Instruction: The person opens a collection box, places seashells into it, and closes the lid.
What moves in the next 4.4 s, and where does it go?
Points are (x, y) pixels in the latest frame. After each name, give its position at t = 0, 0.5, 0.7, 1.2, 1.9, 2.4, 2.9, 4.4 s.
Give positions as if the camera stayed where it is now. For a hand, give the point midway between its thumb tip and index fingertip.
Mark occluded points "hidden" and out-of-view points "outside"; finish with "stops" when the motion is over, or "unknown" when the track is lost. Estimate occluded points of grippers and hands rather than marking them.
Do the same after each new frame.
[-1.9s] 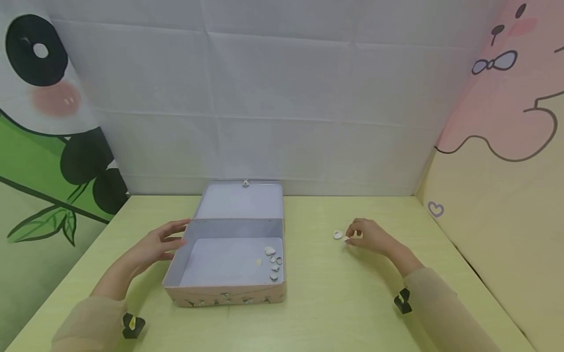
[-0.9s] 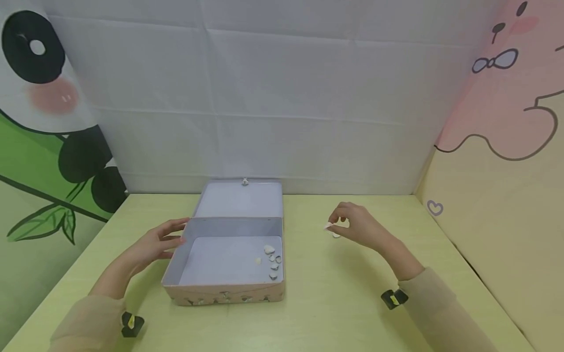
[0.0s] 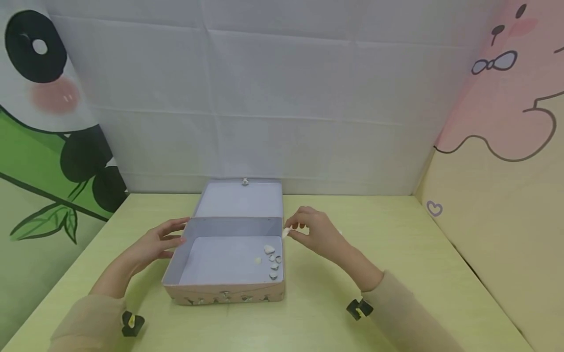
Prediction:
white seashell: (285, 232) (271, 250) (268, 252) (252, 261) stops
right hand: (280, 231) (265, 248) (262, 250) (264, 249) (284, 241) (302, 234) (319, 227) (332, 232)

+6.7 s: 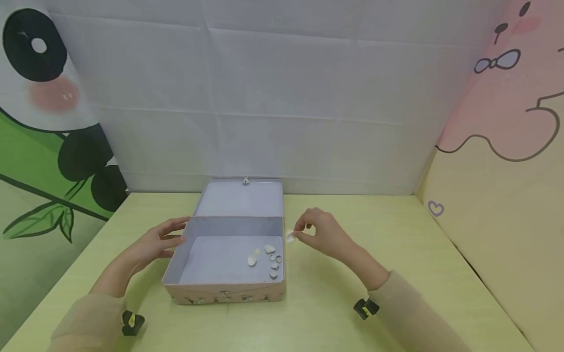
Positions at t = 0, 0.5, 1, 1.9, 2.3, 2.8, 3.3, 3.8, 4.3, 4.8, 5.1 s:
white seashell: (290, 236) (272, 254) (268, 261) (266, 257) stops
left hand: (181, 227) (180, 228) (179, 228) (179, 228) (181, 220) (187, 205) (191, 206) (189, 204) (187, 201) (183, 194) (182, 188)
right hand: (287, 233) (267, 250) (262, 253) (273, 245) stops

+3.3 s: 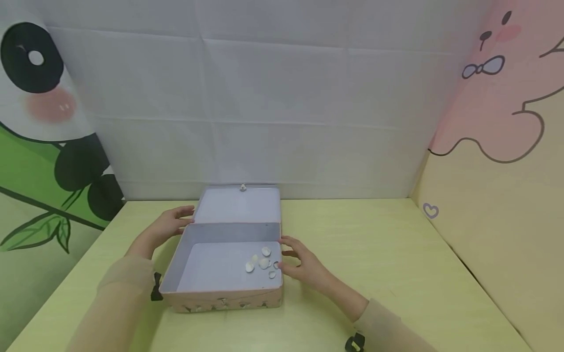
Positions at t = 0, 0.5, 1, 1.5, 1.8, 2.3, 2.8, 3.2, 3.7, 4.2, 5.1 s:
left hand: (188, 213) (186, 212) (184, 208) (180, 201) (180, 196) (179, 187) (176, 181) (172, 178) (167, 175) (164, 181) (160, 201)
right hand: (271, 251) (270, 251) (270, 251) (270, 251) (270, 251) (270, 250) (270, 250) (271, 249) (272, 249) (272, 249) (269, 206)

